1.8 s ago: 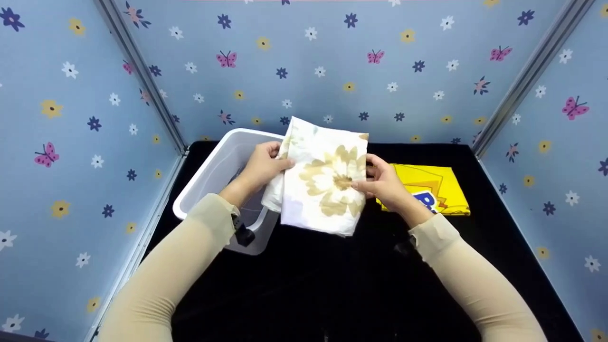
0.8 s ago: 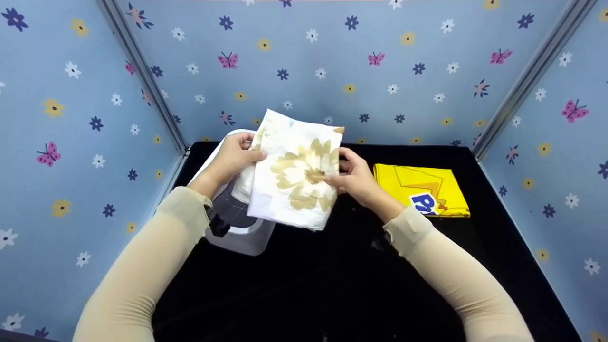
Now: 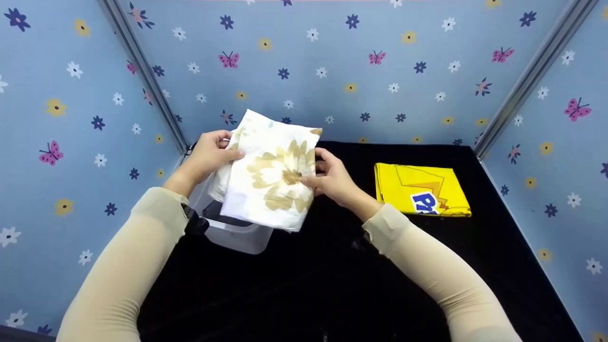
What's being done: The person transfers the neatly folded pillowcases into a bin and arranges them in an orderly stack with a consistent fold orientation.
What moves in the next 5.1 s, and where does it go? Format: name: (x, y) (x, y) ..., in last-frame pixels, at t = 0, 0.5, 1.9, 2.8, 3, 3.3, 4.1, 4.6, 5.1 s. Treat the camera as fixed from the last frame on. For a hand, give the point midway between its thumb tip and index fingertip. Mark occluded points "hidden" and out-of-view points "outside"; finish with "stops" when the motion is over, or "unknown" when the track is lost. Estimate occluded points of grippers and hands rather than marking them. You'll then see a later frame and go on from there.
white floral pillowcase: (269, 172) (258, 171) (227, 175) (236, 172) (235, 171) (237, 169) (241, 170) (248, 188) (248, 188)
left hand: (236, 146) (225, 142) (199, 145) (205, 150) (207, 150) (207, 148) (211, 152) stops
right hand: (296, 161) (286, 160) (260, 167) (260, 168) (261, 169) (260, 167) (262, 168) (266, 170) (275, 168)

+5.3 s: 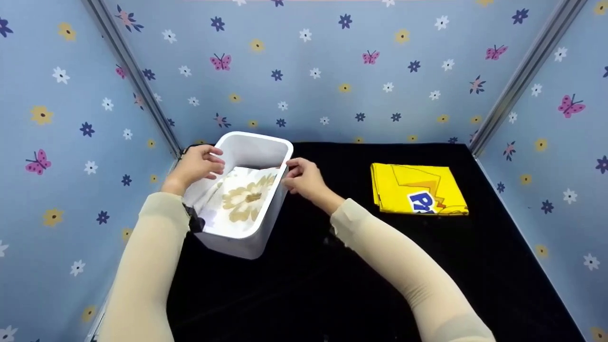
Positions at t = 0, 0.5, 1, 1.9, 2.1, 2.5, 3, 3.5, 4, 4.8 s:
left hand: (218, 156) (241, 154) (258, 147) (292, 145) (302, 146) (315, 147) (331, 154) (343, 168) (345, 183) (347, 202)
right hand: (278, 169) (297, 165) (319, 159) (355, 157) (364, 157) (379, 160) (393, 164) (402, 172) (402, 183) (399, 197)

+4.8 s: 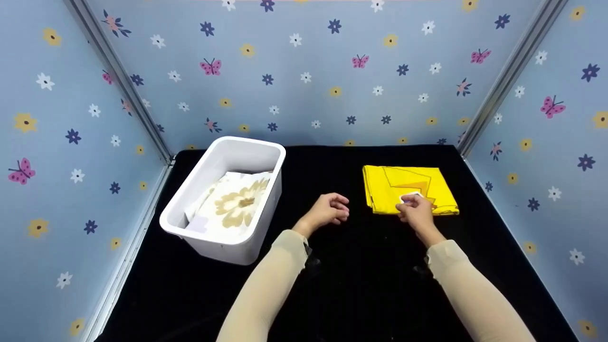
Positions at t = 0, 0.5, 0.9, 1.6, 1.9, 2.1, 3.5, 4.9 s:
left hand: (341, 204) (346, 208) (351, 206) (357, 207) (359, 205) (358, 206) (361, 208) (353, 205)
right hand: (391, 198) (395, 202) (405, 201) (422, 198) (430, 193) (433, 192) (435, 193) (429, 171)

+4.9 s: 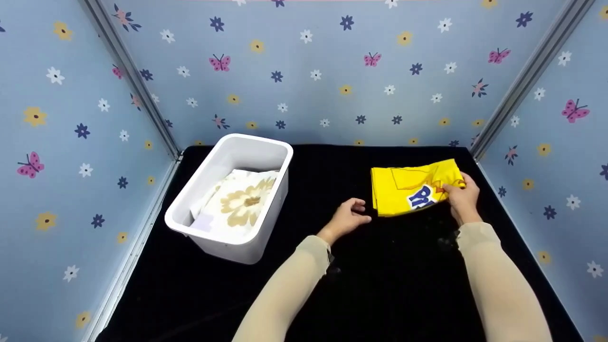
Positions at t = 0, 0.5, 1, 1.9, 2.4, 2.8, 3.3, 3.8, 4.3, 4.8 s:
yellow printed pillowcase: (416, 188) (415, 180) (411, 175) (394, 185) (390, 189) (390, 178) (385, 176) (376, 182) (377, 197) (371, 199)
left hand: (360, 207) (355, 205) (351, 202) (350, 201) (355, 209) (345, 199) (333, 180) (329, 164) (340, 166) (341, 163)
right hand: (440, 174) (434, 159) (425, 147) (401, 150) (398, 153) (412, 150) (419, 157) (413, 172) (403, 179) (392, 183)

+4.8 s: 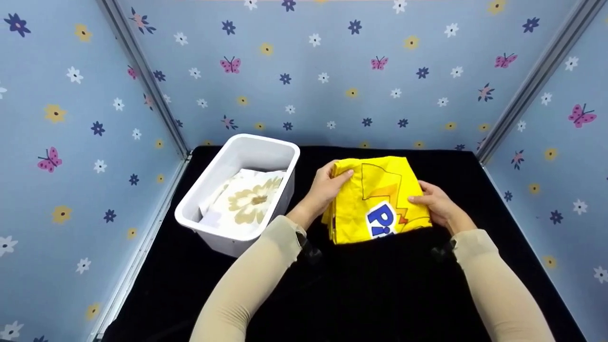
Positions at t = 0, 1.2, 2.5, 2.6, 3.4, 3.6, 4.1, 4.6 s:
yellow printed pillowcase: (376, 199) (365, 182) (334, 178) (330, 177) (314, 180) (308, 179) (296, 178) (283, 181)
left hand: (347, 164) (318, 150) (280, 146) (278, 146) (258, 154) (251, 157) (240, 163) (228, 174)
right hand: (398, 185) (394, 165) (366, 161) (365, 160) (350, 162) (345, 161) (336, 156) (321, 150)

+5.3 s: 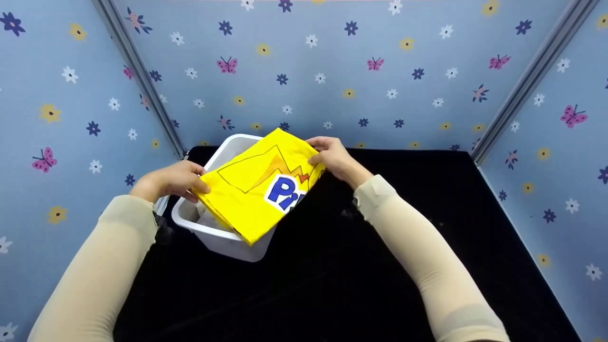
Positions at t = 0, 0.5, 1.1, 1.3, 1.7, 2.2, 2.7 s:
yellow printed pillowcase: (262, 185) (249, 184) (238, 182) (237, 182) (235, 186) (236, 197) (238, 199)
left hand: (205, 185) (198, 191) (189, 196) (187, 198) (187, 200) (184, 200) (196, 187)
right hand: (298, 149) (285, 146) (273, 144) (270, 145) (269, 150) (274, 148) (286, 145)

